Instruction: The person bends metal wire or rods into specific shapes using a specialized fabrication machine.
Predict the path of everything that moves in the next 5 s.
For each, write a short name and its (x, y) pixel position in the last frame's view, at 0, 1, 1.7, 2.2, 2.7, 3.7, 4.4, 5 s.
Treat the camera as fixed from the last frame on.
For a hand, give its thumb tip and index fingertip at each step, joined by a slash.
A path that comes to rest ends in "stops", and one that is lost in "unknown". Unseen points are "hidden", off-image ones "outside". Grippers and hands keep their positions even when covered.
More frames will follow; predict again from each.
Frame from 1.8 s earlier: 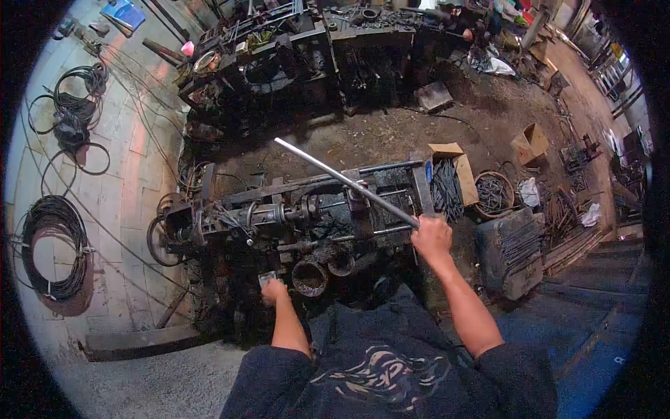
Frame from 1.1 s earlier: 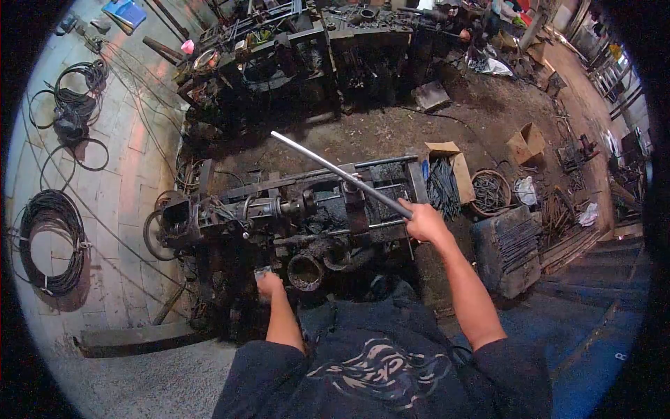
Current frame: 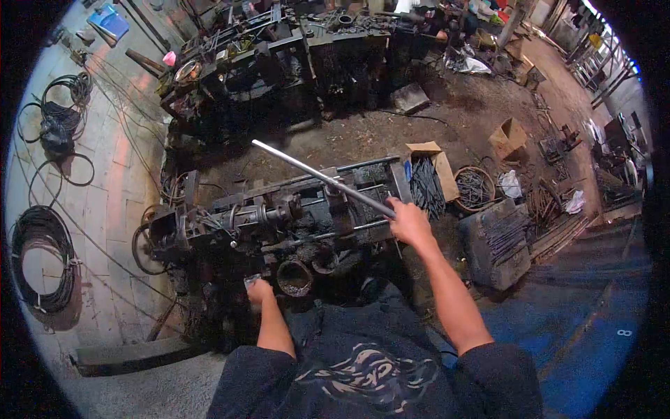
right hand: (391, 219)/(392, 201) (424, 193)/(414, 208) (441, 203)/(423, 214) (432, 198)/(418, 212) (413, 196)/(411, 210) (395, 224)/(401, 218) stops

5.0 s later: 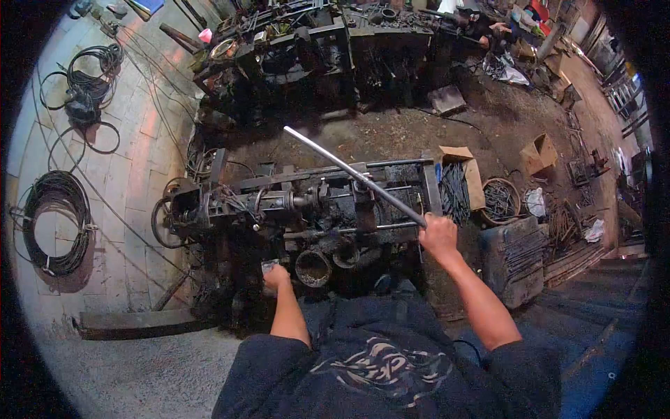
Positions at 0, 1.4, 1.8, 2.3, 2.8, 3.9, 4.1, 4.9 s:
left hand: (273, 266)/(278, 270) (273, 266)/(276, 269) (286, 271)/(283, 272) stops

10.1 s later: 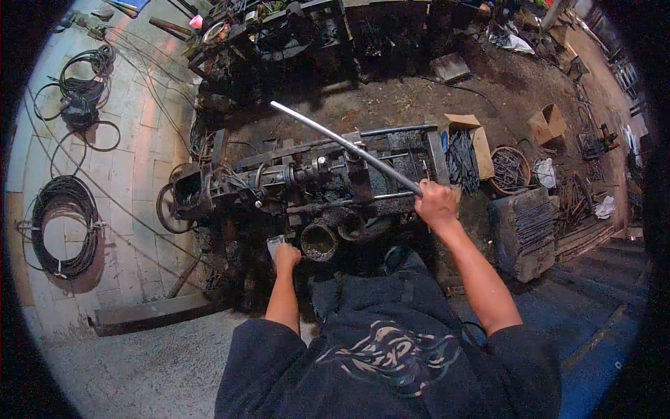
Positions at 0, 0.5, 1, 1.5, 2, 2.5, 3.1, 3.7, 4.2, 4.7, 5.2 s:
thin metal rod: hidden hidden hidden hidden hidden (422, 172) (422, 172) (430, 188) (430, 192) (409, 231) (307, 228)
left hand: (295, 250)/(290, 252) (295, 250)/(289, 251) (295, 250)/(290, 252) (294, 250)/(290, 252) (295, 249)/(292, 251) (296, 249)/(294, 254) (303, 256)/(294, 257) (304, 259)/(298, 258) (305, 259)/(298, 258) (285, 260)/(287, 266) (144, 210)/(144, 208)
right hand: (417, 193)/(423, 188) (416, 195)/(421, 190) (416, 194)/(421, 188) (416, 194)/(421, 189) (414, 194)/(420, 189) (415, 194)/(420, 188) (416, 201)/(428, 195) (435, 214)/(441, 218) (430, 218)/(427, 230) (397, 254)/(397, 268) (263, 271)/(268, 273)

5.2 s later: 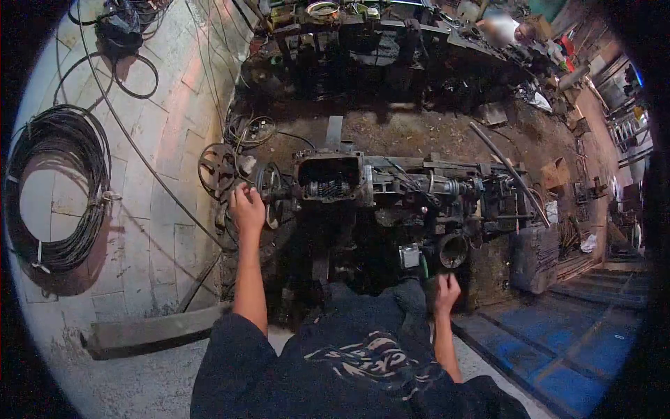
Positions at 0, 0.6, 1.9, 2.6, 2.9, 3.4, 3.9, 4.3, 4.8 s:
thin metal rod: (457, 237) (349, 217) (382, 193) (384, 169) (384, 166) (387, 164) (405, 170) (473, 255) (509, 242)
left hand: (251, 189)/(246, 185) (262, 192)/(255, 195) (262, 191)/(251, 182) (263, 190)/(254, 188) (261, 188)/(255, 190) (261, 191)/(254, 190) (255, 197)/(244, 190) (394, 278)/(392, 281) (422, 265)/(421, 265)
right hand: (442, 276)/(440, 278) (348, 240)/(349, 227) (417, 212)/(411, 202) (418, 157)/(420, 156) (422, 154)/(426, 153) (420, 151)/(424, 148) (436, 159)/(448, 161) (481, 285)/(482, 298) (513, 260)/(509, 268)

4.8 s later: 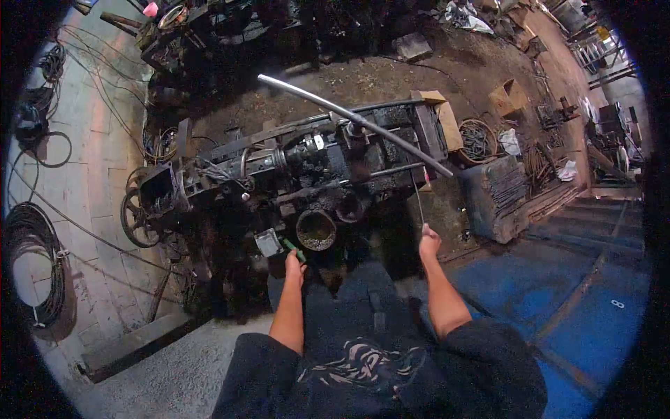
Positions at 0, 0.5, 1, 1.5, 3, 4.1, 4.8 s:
long steel lever bar: (361, 120) (361, 120) (347, 115) (349, 116) (351, 115) stops
thin metal rod: (420, 199) (414, 164) hidden hidden hidden hidden hidden
green-handled switch lever: (294, 250) (287, 248) (280, 235) hidden hidden hidden hidden
left hand: (294, 248)/(299, 248) (293, 250)/(298, 254) (282, 231)/(281, 239) stops
right hand: (424, 224)/(423, 234) (416, 189)/(424, 187) (425, 146)/(425, 150) (420, 162)/(428, 158) (431, 162)/(432, 156) stops

